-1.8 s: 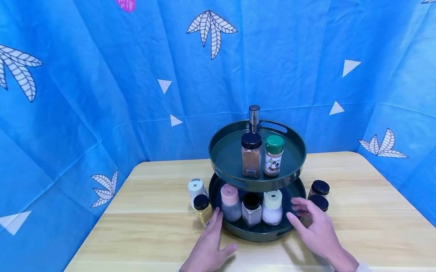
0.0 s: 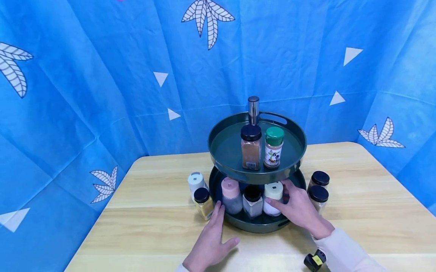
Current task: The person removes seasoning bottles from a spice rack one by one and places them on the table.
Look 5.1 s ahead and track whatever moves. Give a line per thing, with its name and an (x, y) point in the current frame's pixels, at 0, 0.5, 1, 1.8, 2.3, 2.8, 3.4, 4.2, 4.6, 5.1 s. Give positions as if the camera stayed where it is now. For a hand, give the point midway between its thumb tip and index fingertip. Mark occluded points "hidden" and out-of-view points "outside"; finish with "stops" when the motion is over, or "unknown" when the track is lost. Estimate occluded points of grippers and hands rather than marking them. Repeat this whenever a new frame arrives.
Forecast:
white shaker with cream lid: (273, 199) (274, 199) (274, 200) (276, 198) (279, 198) (281, 197) (285, 198) (292, 198) (298, 199) (309, 201)
right hand: (271, 190) (271, 190) (271, 191) (274, 190) (277, 189) (279, 189) (283, 190) (292, 191) (298, 193) (311, 193)

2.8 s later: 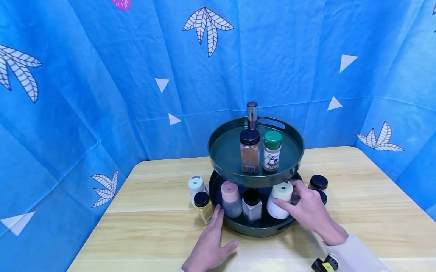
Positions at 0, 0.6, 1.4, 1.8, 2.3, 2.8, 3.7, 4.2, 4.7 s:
white shaker with cream lid: (280, 200) (284, 201) (291, 200) (296, 202) (307, 203) (321, 201) (340, 199) (348, 198) (351, 197)
right hand: (278, 192) (282, 193) (291, 194) (296, 195) (309, 196) (321, 192) (344, 188) (351, 187) (353, 187)

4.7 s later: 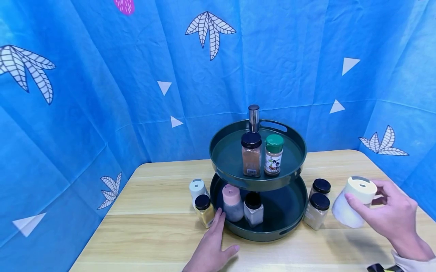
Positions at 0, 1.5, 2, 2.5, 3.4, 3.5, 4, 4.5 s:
white shaker with cream lid: (354, 202) (343, 205) (341, 207) stops
right hand: (357, 192) (343, 199) (340, 201) (340, 202) (339, 203) (339, 203) (340, 202) (341, 199)

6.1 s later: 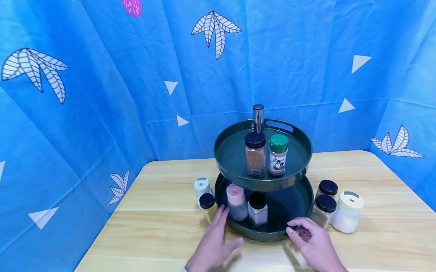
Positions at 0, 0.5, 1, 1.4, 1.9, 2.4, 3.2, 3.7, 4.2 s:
left hand: (233, 222) (234, 196) (238, 195) (238, 194) (237, 191) (235, 192) stops

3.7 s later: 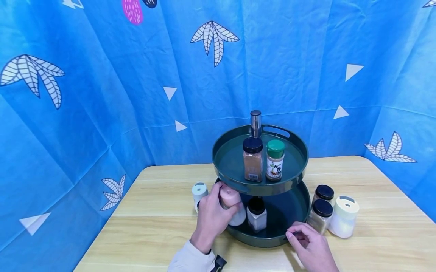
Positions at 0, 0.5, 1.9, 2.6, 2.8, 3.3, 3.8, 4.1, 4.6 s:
shaker with pink lid: (233, 206) (233, 208) (226, 213) (222, 217) (221, 218) (218, 221) (215, 222) stops
left hand: (230, 193) (230, 195) (225, 202) (221, 206) (220, 207) (217, 210) (215, 213) (215, 215) (214, 216)

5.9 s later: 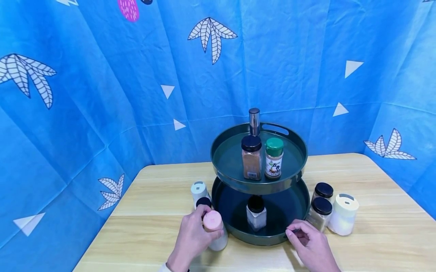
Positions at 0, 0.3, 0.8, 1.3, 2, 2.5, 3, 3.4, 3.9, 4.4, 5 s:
left hand: (215, 224) (214, 223) (214, 223) (215, 217) (243, 240) (247, 247) (247, 250) stops
right hand: (285, 232) (285, 232) (285, 232) (286, 233) (286, 233) (286, 233) (282, 232) (276, 221) (257, 212) (252, 208) (253, 208)

